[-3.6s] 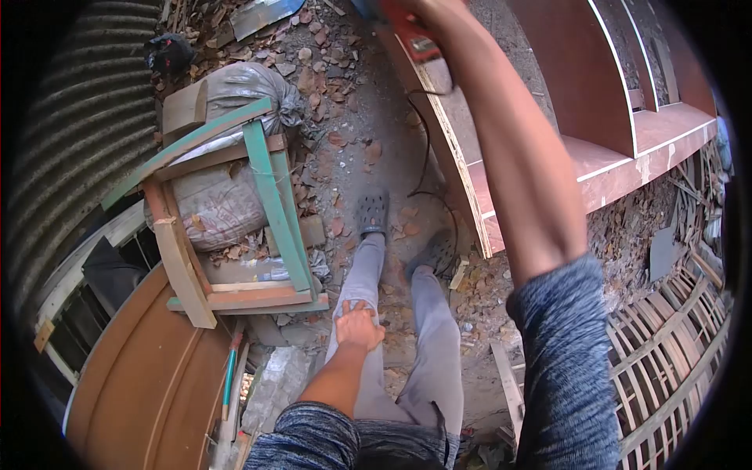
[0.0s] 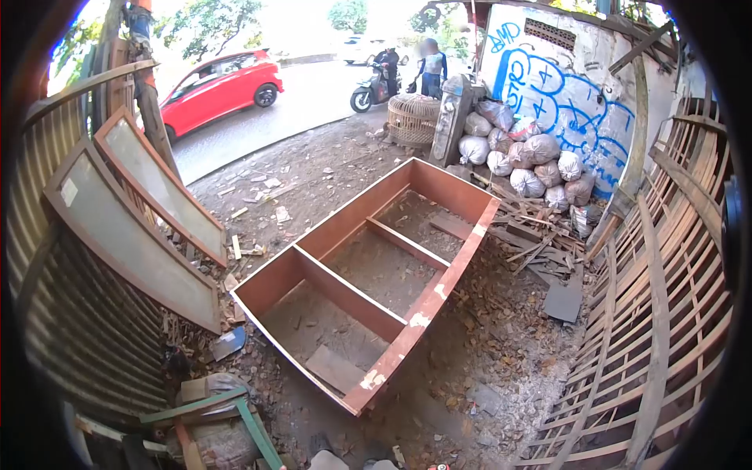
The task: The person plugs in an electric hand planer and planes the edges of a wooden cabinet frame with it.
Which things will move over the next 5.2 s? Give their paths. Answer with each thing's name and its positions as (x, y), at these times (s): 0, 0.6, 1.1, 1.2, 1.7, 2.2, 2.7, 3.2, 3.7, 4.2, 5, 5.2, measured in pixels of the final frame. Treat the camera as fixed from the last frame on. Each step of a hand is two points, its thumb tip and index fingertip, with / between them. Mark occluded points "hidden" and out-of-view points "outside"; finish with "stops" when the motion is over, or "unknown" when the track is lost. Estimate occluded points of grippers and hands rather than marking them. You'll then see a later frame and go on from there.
red electric hand planer: hidden outside (441, 468) (438, 461) (384, 431) (371, 423) (351, 405) (325, 384) (301, 363) (278, 345) (244, 306) (239, 300)
left hand: (284, 468)/outside (301, 463)/outside (307, 465)/(299, 466) (313, 466)/(303, 466) outside/(326, 467) outside/(329, 469) outside/(327, 468) (332, 469)/(324, 467) (328, 464)/(321, 463) (322, 459)/(316, 458) (286, 414)/(284, 412) (281, 406)/(280, 406)
right hand: (426, 467)/(438, 454) outside/(445, 464) outside/(443, 463) (430, 467)/(438, 458) (388, 445)/(391, 438) (378, 436)/(378, 427) (358, 418)/(359, 411) (331, 395)/(332, 389) (304, 372)/(307, 368) (280, 347)/(282, 344) (243, 307)/(246, 305) (238, 301)/(241, 299)

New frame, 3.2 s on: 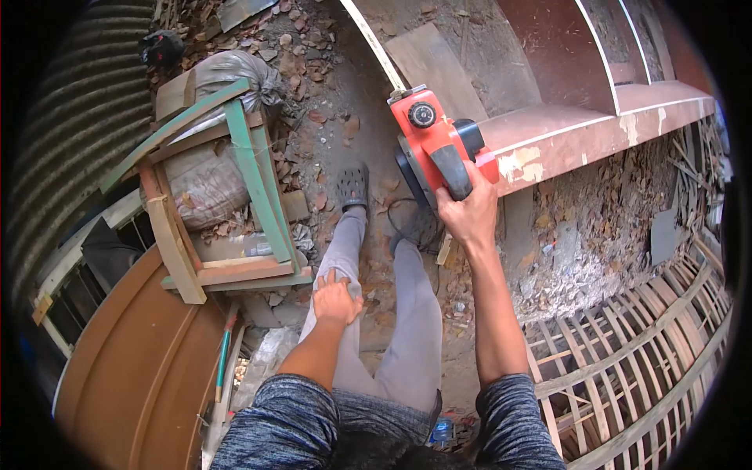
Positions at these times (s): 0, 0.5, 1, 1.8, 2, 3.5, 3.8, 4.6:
red electric hand planer: (438, 146) (393, 58) outside outside outside (434, 17) (515, 261) (499, 345)
left hand: (356, 300)/(346, 283) (354, 294)/(343, 277) (348, 283)/(337, 266) (306, 180)/(304, 166) (298, 159)/(298, 150) (284, 136)/(281, 133) (324, 203)/(312, 192) (463, 211)/(442, 202)
right hand: (440, 187)/(451, 169) (392, 88)/(406, 77) outside outside outside (434, 40)/(459, 39) (504, 316)/(523, 298) (490, 376)/(499, 364)

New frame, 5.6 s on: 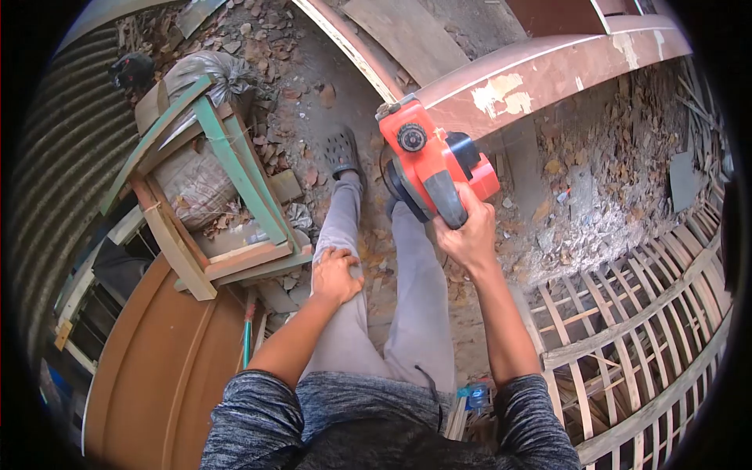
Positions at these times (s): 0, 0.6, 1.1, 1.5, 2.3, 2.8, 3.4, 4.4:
red electric hand planer: (431, 164) (372, 79) (311, 13) outside (453, 209) (409, 124) (318, 19) outside
left hand: (359, 278)/(355, 263) (356, 275)/(352, 262) (352, 273)/(350, 260) (348, 273)/(344, 261) (355, 276)/(349, 262) (353, 273)/(346, 261) (344, 264)/(338, 252) (322, 240)/(321, 230)
right hand: (436, 215)/(445, 192) (379, 120)/(390, 99) (307, 35)/(318, 19) outside (457, 255)/(467, 239) (418, 172)/(428, 152) (322, 46)/(333, 27) outside

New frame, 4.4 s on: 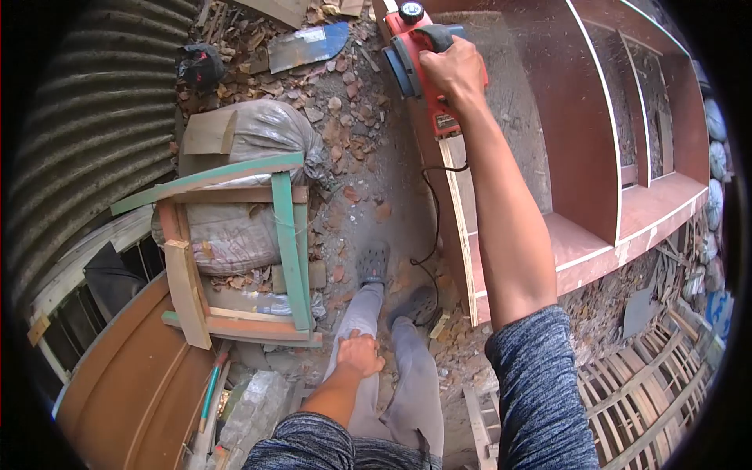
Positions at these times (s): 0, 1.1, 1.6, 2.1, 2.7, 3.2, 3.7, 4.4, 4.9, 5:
red electric hand planer: (423, 59) outside (466, 79) (503, 403) (485, 419) (483, 395) (483, 338) (494, 364) (478, 371) (479, 368)
left hand: (380, 361)/(375, 349) (351, 259)/(352, 254) (358, 260)/(353, 255) (427, 374)/(422, 350) (497, 420)/(492, 418) (459, 409)/(455, 388) (384, 391)/(381, 369) stops
right hand: (425, 52)/(430, 42) outside (476, 119)/(485, 113) (495, 437)/(507, 418) (477, 447)/(484, 431) (474, 424)/(483, 412) (473, 365)/(483, 358) (487, 394)/(495, 382) (471, 399)/(480, 389) (473, 395)/(481, 386)

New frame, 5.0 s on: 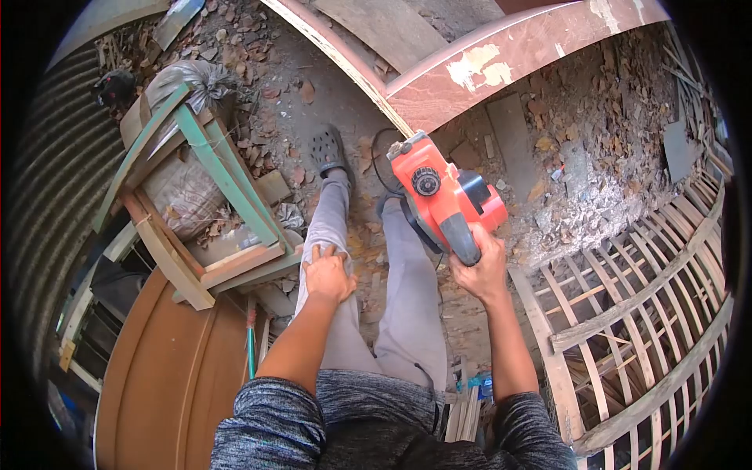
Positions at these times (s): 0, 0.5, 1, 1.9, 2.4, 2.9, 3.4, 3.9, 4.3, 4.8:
red electric hand planer: (444, 202) (424, 165) (392, 121) (478, 162) (442, 203) (455, 214) (419, 166) (381, 115) (338, 67) (260, 1)
left hand: (351, 279)/(344, 257) (349, 278)/(341, 258) (347, 275)/(338, 256) (342, 271)/(335, 253) (344, 273)/(335, 254) (344, 273)/(336, 253) (343, 272)/(335, 253) (339, 268)/(333, 252) (338, 268)/(332, 251) (332, 264)/(325, 247)
right hand: (453, 252)/(459, 233) (436, 219)/(439, 189) (407, 174)/(412, 151) (487, 223)/(494, 200) (450, 256)/(456, 233) (464, 263)/(469, 242) (432, 219)/(437, 192) (392, 168)/(400, 142) (347, 114)/(357, 91) (260, 24)/(273, 11)

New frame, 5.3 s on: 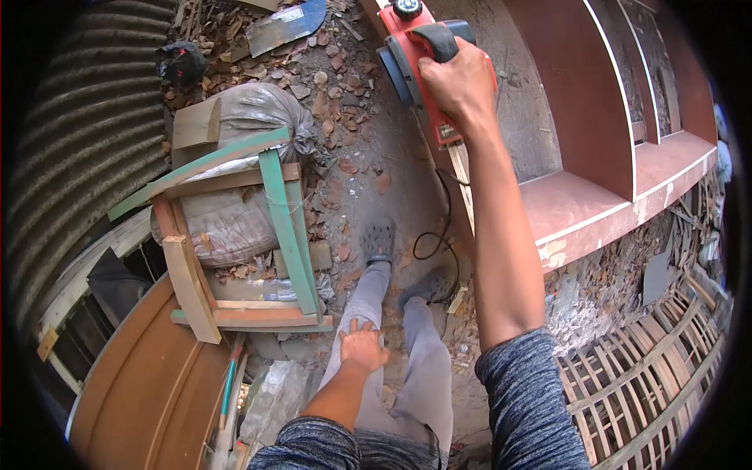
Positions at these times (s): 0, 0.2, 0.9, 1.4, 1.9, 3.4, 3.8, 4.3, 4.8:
red electric hand planer: (425, 59) (403, 21) (543, 264) (500, 386) (490, 387) (490, 332) (491, 314) (482, 350) (491, 335)
left hand: (385, 351)/(377, 334) (381, 350)/(374, 333) (379, 350)/(371, 333) (399, 66)/(396, 64) (397, 49)/(389, 56) (385, 368)/(384, 354) stops
right hand: (426, 57)/(429, 44) (403, 14)/(411, 7) (547, 313)/(562, 300) (496, 409)/(504, 404) (480, 416)/(488, 408) (484, 365)/(495, 351) (484, 348)/(495, 331) (475, 387)/(487, 369) (485, 368)/(496, 354)

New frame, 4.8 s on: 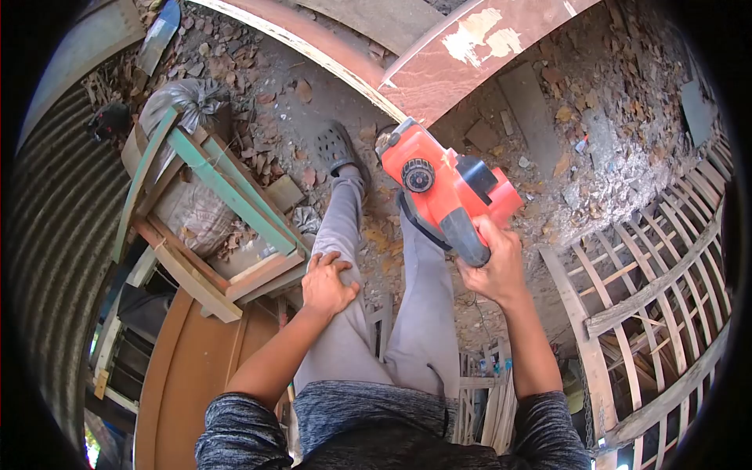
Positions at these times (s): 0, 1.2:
red electric hand planer: (445, 195) (406, 224)
right hand: (461, 254)/(466, 225) (423, 296)/(427, 258)

